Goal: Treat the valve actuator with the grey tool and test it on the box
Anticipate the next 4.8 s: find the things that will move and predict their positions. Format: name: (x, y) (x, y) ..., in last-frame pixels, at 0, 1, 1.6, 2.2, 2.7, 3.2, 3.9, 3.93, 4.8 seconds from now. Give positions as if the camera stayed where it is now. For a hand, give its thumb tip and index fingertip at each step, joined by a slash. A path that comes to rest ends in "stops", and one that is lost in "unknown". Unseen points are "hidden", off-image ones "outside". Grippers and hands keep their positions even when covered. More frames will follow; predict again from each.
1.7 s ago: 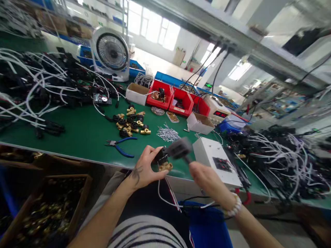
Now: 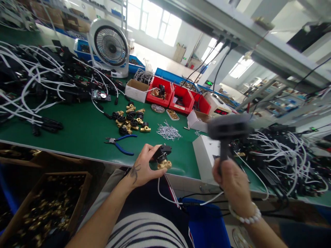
grey rubber mallet: (229, 131) (233, 126) (185, 146) (175, 152) (240, 128) (176, 152) (180, 153) (180, 153) (223, 133)
black valve actuator with brass valve and white cable: (163, 157) (163, 157) (162, 157) (161, 158) (165, 157) (164, 158) (166, 158) (165, 158) (171, 156)
left hand: (166, 168)/(164, 146) (165, 169)/(165, 148) (166, 168)/(164, 147) (166, 169)/(165, 148) (166, 170)/(165, 149) (169, 170)/(168, 150) (170, 169)/(170, 151) (170, 169)/(170, 150) (175, 167)/(171, 142)
right hand: (221, 158)/(216, 172) (220, 157)/(216, 176) (200, 168)/(207, 182) (197, 167)/(204, 182) (224, 159)/(214, 176) (207, 165)/(210, 182) (209, 165)/(211, 182) (207, 166)/(210, 182) (198, 164)/(193, 158)

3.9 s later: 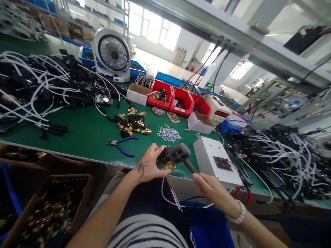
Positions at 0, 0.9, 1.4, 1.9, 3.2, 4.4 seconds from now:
grey rubber mallet: (179, 154) (222, 134) (238, 142) (231, 139) (164, 145) (214, 131)
black valve actuator with brass valve and white cable: (165, 159) (171, 157) (189, 172) (193, 175) (185, 169) (163, 157)
left hand: (171, 171)/(170, 152) (175, 168)/(171, 144) (208, 182)/(196, 153) (215, 195)/(197, 153) (186, 192)/(175, 152) (168, 166)/(164, 148)
right hand: (206, 167)/(211, 184) (198, 165)/(193, 160) (205, 173)/(189, 153) (207, 177)/(181, 154) (207, 150)/(188, 144) (215, 163)/(213, 174)

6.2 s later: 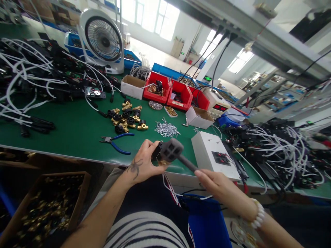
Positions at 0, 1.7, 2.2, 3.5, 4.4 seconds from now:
grey rubber mallet: (172, 150) (177, 146) (194, 133) (216, 126) (180, 147)
black valve actuator with brass valve and white cable: (159, 154) (163, 156) (164, 153) (168, 154) (166, 157)
left hand: (167, 165)/(164, 147) (169, 167)/(166, 147) (168, 165)/(163, 143) (173, 163)/(170, 144) (173, 164)/(171, 145)
right hand: (208, 163)/(215, 182) (209, 158)/(216, 177) (206, 160)/(208, 174) (220, 154)/(220, 174) (206, 160)/(212, 179)

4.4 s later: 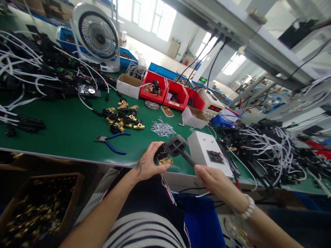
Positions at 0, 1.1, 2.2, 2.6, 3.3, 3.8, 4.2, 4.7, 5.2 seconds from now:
grey rubber mallet: (177, 146) (188, 130) hidden (172, 127) (174, 149) (214, 132) (216, 134) (174, 149) (217, 133)
left hand: (169, 163)/(167, 144) (169, 161)/(164, 141) (169, 165)/(159, 152) (171, 164)/(159, 143) (169, 162)/(162, 142) stops
right hand: (202, 159)/(207, 177) (182, 165)/(181, 160) unknown

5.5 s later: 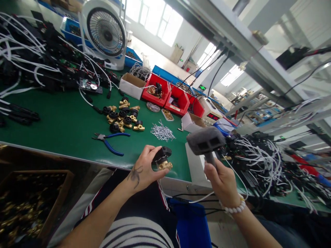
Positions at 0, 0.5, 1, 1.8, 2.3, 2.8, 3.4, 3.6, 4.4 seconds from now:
grey rubber mallet: (206, 143) (173, 153) (184, 138) (166, 136) (194, 154) (176, 158) (176, 158) (212, 145) (176, 157)
left hand: (168, 168)/(163, 148) (168, 168)/(164, 148) (168, 167)/(162, 151) (170, 172)/(165, 165) (169, 170)/(162, 162) stops
right hand: (199, 164)/(202, 174) (188, 168)/(196, 176) (179, 163)/(178, 159) (165, 162)/(163, 150) (202, 168)/(200, 184) (194, 172)/(203, 183) (195, 168)/(201, 181) (207, 162)/(206, 177) (191, 168)/(198, 181)

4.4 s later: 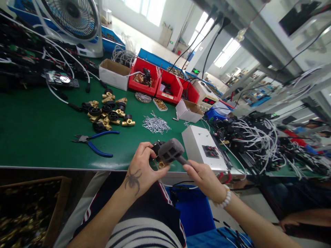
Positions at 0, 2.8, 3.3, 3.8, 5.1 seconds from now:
grey rubber mallet: (172, 151) (147, 148) (196, 151) (172, 156) (170, 133)
black valve actuator with brass valve and white cable: (158, 154) (162, 158) (163, 157) (159, 155) (172, 156)
right hand: (189, 162)/(198, 173) (164, 173)/(158, 155) (204, 163)/(200, 174) (191, 164)/(197, 177) (182, 154)/(175, 133)

